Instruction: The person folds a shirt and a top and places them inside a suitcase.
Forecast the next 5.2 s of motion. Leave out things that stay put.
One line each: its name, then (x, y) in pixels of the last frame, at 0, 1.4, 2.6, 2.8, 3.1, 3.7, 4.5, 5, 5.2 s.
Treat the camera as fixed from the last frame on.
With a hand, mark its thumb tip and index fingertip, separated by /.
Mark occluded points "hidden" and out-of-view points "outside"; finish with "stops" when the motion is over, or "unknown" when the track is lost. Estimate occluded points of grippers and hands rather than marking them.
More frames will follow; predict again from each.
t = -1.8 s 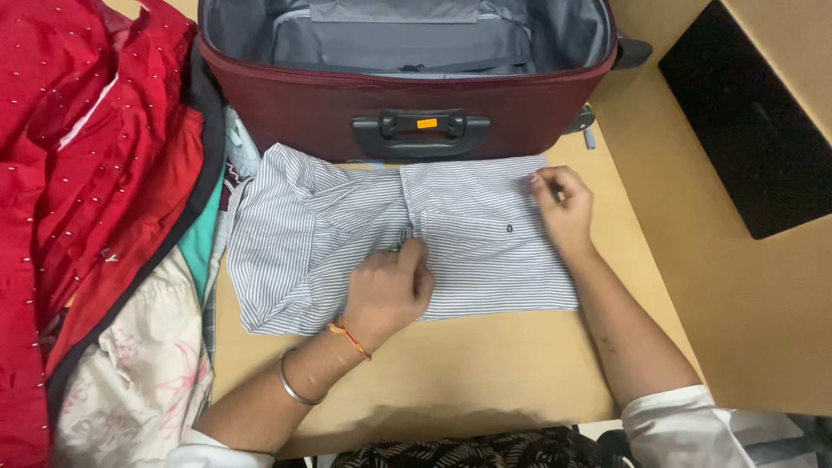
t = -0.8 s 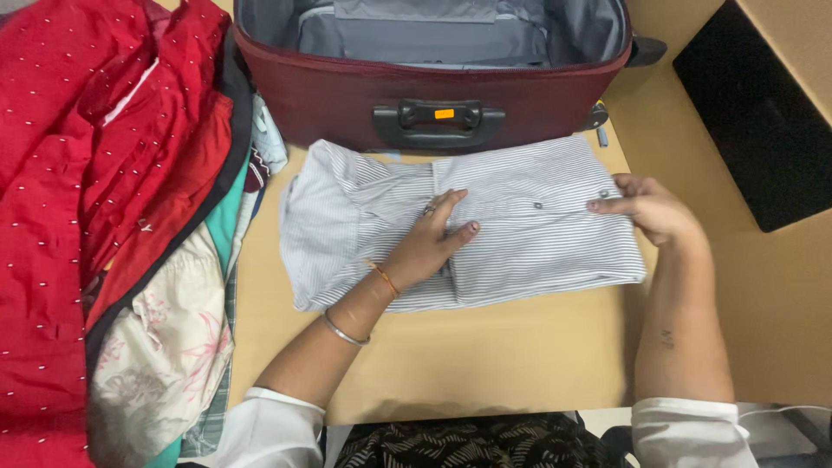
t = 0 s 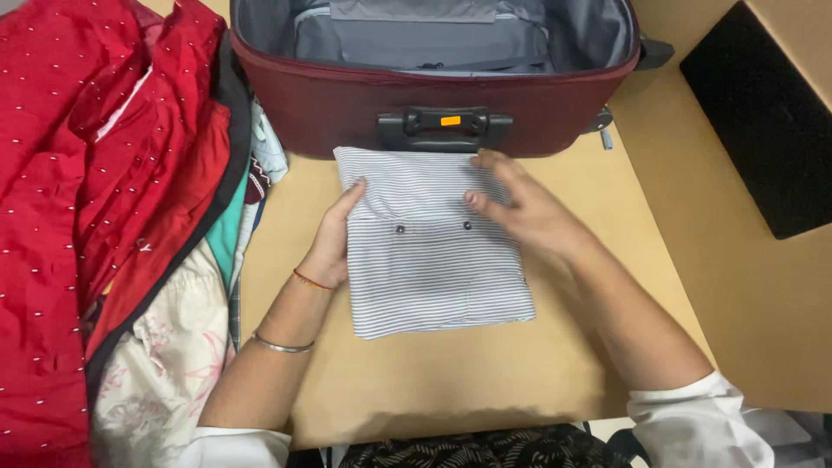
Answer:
grey and white striped shirt: (435, 243) (477, 226) (461, 264) (479, 236) (490, 59) (503, 138) (374, 97) (364, 64) (364, 42)
left hand: (357, 180)/(392, 181) (416, 250)/(419, 216) (415, 265)/(407, 254) (421, 245)/(420, 229) (434, 86)/(394, 73) (431, 94)/(387, 100) (328, 131)/(336, 80) (328, 87)/(313, 81) (397, 92)/(367, 65)
right hand: (468, 196)/(474, 155) (603, 167)/(603, 139) (511, 259)/(507, 253) (547, 230)/(537, 209) (563, 64)/(565, 48) (574, 98)/(564, 94) (416, 122)/(424, 91) (425, 102)/(422, 67) (431, 106)/(432, 78)

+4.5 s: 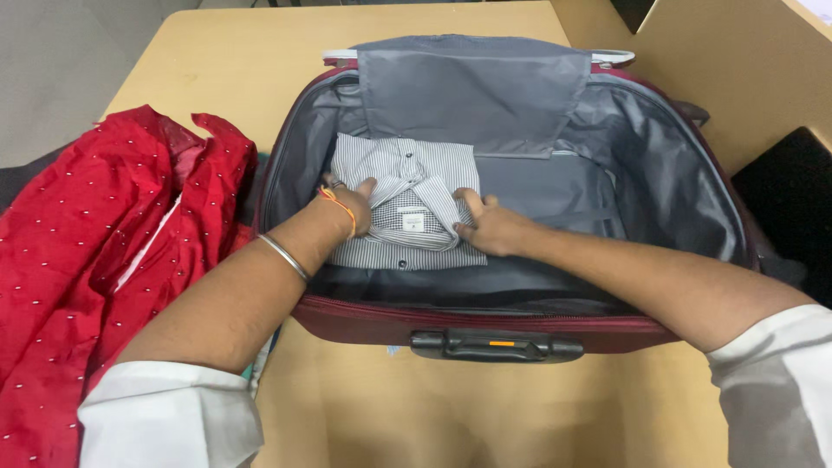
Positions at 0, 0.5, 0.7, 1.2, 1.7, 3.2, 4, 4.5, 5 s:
grey and white striped shirt: (408, 204) (398, 176) stops
maroon suitcase: (507, 208) (507, 208) (507, 208) (472, 176) (464, 168) (493, 243) stops
red dotted top: (110, 254) (110, 254) (110, 254) (110, 254) (110, 254) (480, 372) (485, 412) (466, 260) (459, 330)
left hand: (358, 233)/(368, 176) (361, 192)/(345, 182) (435, 226)/(402, 189) (452, 272)/(450, 228) (410, 243)/(400, 197) (501, 417)/(471, 391) (421, 375)/(412, 379) (409, 133)/(362, 111) outside/(448, 427)
right hand: (453, 231)/(462, 192) (463, 214)/(460, 172) (472, 242)/(473, 202) (465, 309)/(470, 251) (461, 279)/(469, 219) (676, 322)/(688, 306) (682, 348)/(665, 328) unknown

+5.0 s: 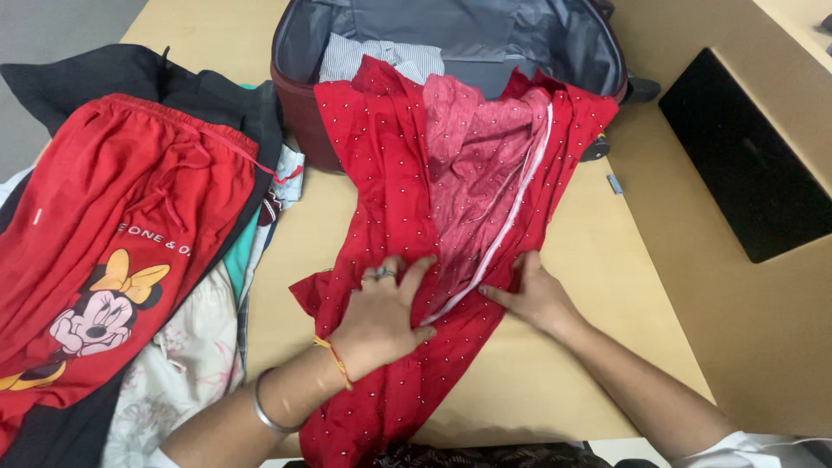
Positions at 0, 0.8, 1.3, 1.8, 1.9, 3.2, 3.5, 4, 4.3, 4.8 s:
red dotted top: (435, 241) (468, 267) (456, 250) (455, 242) (459, 245) (452, 249) stops
left hand: (422, 323)/(420, 245) (421, 278)/(390, 264) (415, 143)/(387, 136) (454, 179)/(446, 160) (444, 183)/(436, 171) (442, 218)/(427, 199) (440, 218)/(434, 208) (451, 226)/(445, 219) stops
right hand: (494, 282)/(528, 260) (570, 303)/(554, 285) (569, 142)/(587, 138) (471, 200)/(471, 186) (486, 192)/(488, 181) (466, 213)/(472, 213) (460, 222)/(465, 219) (474, 214)/(478, 211) (464, 220)/(465, 213) (468, 212)/(469, 209)

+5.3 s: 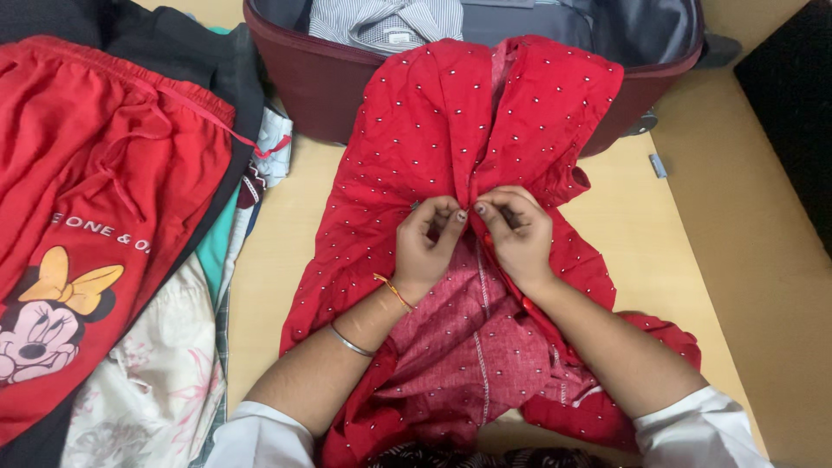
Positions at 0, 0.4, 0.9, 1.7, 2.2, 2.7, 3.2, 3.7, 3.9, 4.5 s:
red dotted top: (465, 237) (466, 238) (465, 238) (468, 239) (466, 236) (465, 237) (467, 235) (464, 237) (469, 243) (489, 187)
left hand: (461, 212)/(456, 209) (463, 213)/(458, 211) (465, 213)/(459, 212) (465, 211)/(459, 201) (463, 207)/(457, 204) (460, 206)/(457, 207) (464, 206)/(455, 208) (434, 183)/(427, 182) (381, 157)/(344, 134) (359, 26)/outside
right hand: (480, 205)/(482, 202) (483, 204)/(479, 200) (482, 206)/(478, 203) (485, 211)/(484, 208) (481, 212)/(478, 205) (472, 215)/(470, 211) (482, 212)/(494, 234) (533, 169)/(543, 193) (544, 171)/(600, 152) outside

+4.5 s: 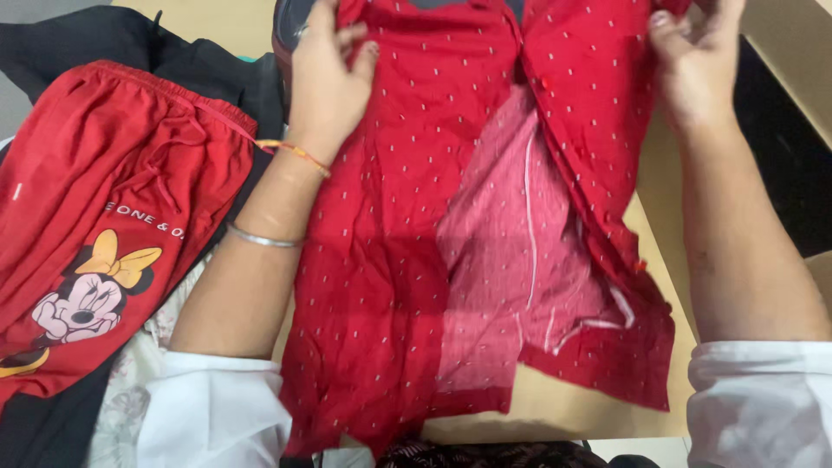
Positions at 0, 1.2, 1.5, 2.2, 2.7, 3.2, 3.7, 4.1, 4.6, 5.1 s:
red dotted top: (481, 189) (460, 221) (456, 216) (459, 210) (455, 213) (458, 214) (454, 209) (454, 211) (453, 223) (447, 229)
left hand: (369, 53)/(339, 13) (480, 179)/(468, 149) (469, 167)/(468, 149) (481, 165)/(484, 155) (469, 155)/(472, 146) (474, 174)/(469, 158) (459, 165)/(461, 150) (447, 188)/(447, 162) (441, 215)/(438, 202) (445, 223)/(448, 212)
right hand: (656, 28)/outside (495, 177)/(516, 163) (491, 177)/(503, 166) (502, 162)/(502, 150) (491, 159)/(488, 149) (483, 172)/(488, 162) (480, 169)/(489, 160) (488, 178)/(488, 167) (482, 211)/(493, 214) (470, 239)/(475, 221)

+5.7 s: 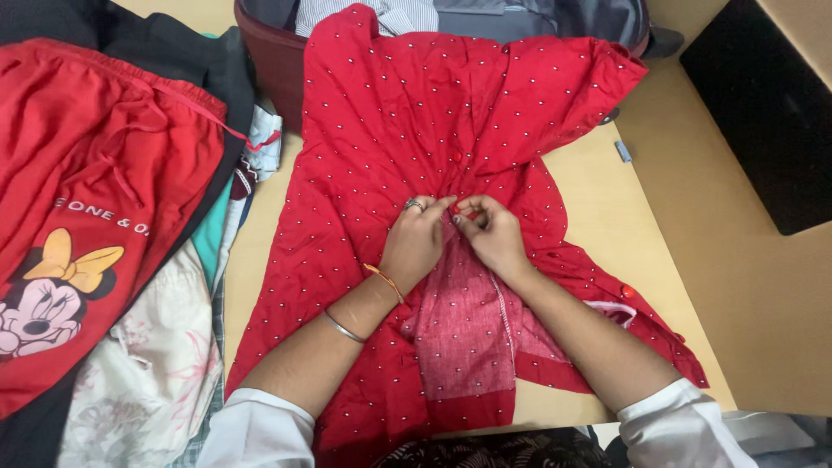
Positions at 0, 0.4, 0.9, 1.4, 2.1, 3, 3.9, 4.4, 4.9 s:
red dotted top: (435, 221) (430, 217) (426, 213) (429, 212) (431, 214) (434, 216) (433, 214) (447, 221) (437, 194)
left hand: (435, 220)/(450, 197) (429, 205)/(429, 176) (430, 205)/(427, 172) (435, 205)/(420, 171) (438, 206)/(434, 179) (440, 203)/(434, 204) (392, 159)/(367, 141) (351, 137)/(341, 134) (389, 111)/(334, 68)
right hand: (459, 221)/(460, 209) (446, 202)/(445, 192) (445, 200)/(446, 188) (451, 203)/(446, 193) (452, 201)/(452, 193) (455, 203)/(462, 185) (492, 163)/(508, 184) (589, 112)/(581, 111) (558, 97)/(592, 68)

